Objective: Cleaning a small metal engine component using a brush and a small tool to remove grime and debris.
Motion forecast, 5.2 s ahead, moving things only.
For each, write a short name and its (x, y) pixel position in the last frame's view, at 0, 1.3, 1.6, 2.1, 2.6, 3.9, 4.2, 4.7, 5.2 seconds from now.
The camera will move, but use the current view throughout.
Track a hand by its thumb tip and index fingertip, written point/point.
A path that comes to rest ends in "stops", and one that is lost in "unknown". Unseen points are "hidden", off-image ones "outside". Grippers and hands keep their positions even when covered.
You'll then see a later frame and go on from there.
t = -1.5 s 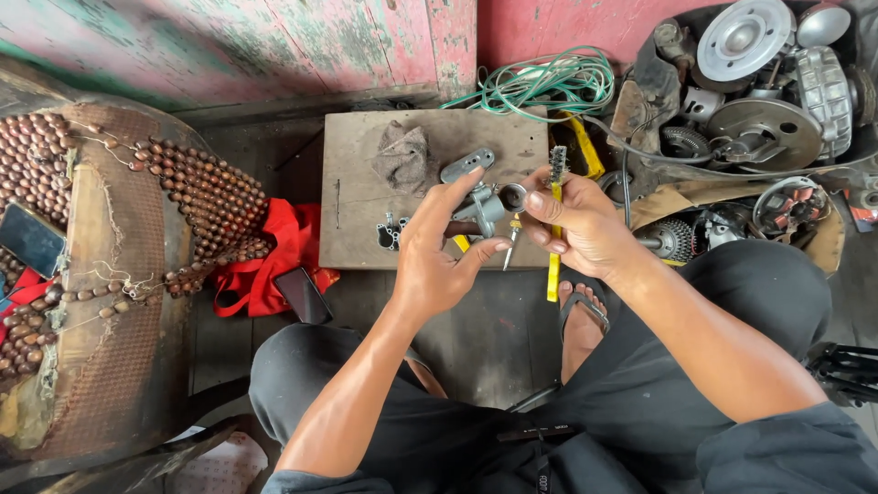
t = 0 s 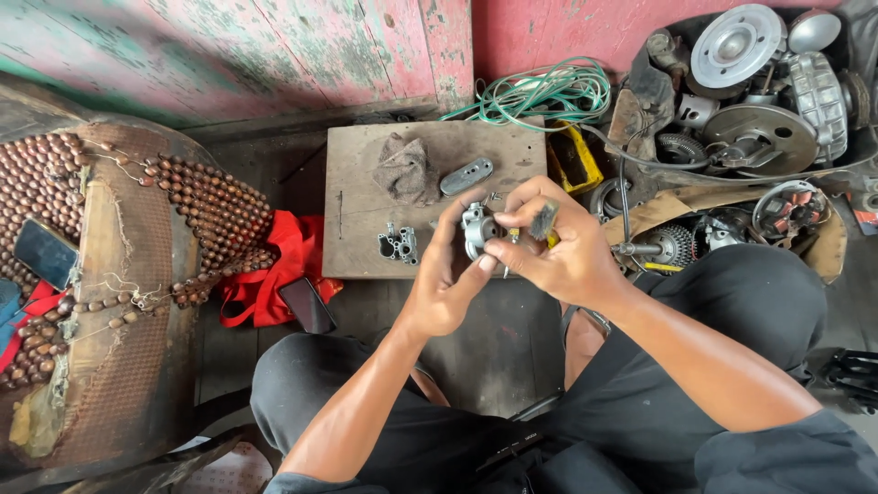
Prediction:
small metal carburetor body: (481, 231) (411, 224) (415, 228) (422, 228) (414, 222) (388, 206) (391, 215) (422, 237) (465, 231)
yellow-handled wire brush: (546, 228) (547, 238) (538, 248) stops
small thin metal pin tool: hidden hidden hidden hidden hidden hidden hidden (461, 176) (477, 235)
left hand: (489, 254)/(477, 195) (390, 208)/(404, 185) (394, 213)/(410, 189) (402, 214)/(419, 191) (395, 209)/(412, 187) (367, 189)/(389, 171) (370, 203)/(386, 179) (403, 219)/(425, 190) (453, 217)/(463, 188)
right hand: (492, 247)/(500, 221) (539, 226)/(552, 219) (531, 233)/(541, 233) (538, 207)/(538, 202) (536, 193)/(533, 186) (449, 223)/(463, 228) (439, 221)/(450, 218) (458, 184)/(461, 172) (483, 238)/(481, 232)

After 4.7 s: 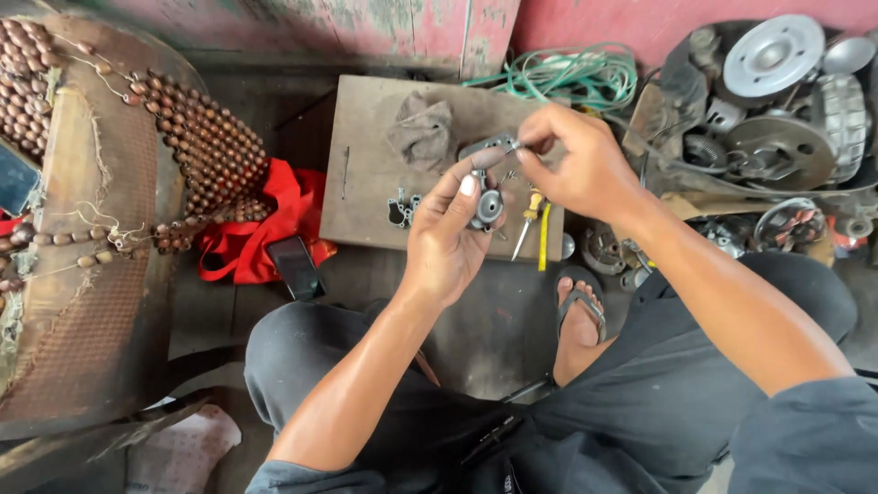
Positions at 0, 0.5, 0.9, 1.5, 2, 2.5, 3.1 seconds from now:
small metal carburetor body: (486, 204) (525, 205) (526, 203) stops
small thin metal pin tool: (520, 145) (548, 210) (545, 207) (535, 203) stops
left hand: (473, 182)/(493, 153) (517, 187)/(529, 158) (520, 186)/(532, 159) (515, 183)/(524, 155) (516, 184)/(527, 157) stops
right hand: (513, 154)/(521, 140) (551, 214)/(554, 207) (551, 209)/(552, 206) (544, 206)/(543, 202) (541, 211)/(545, 201) (545, 212)/(542, 205) (542, 212)/(546, 210)

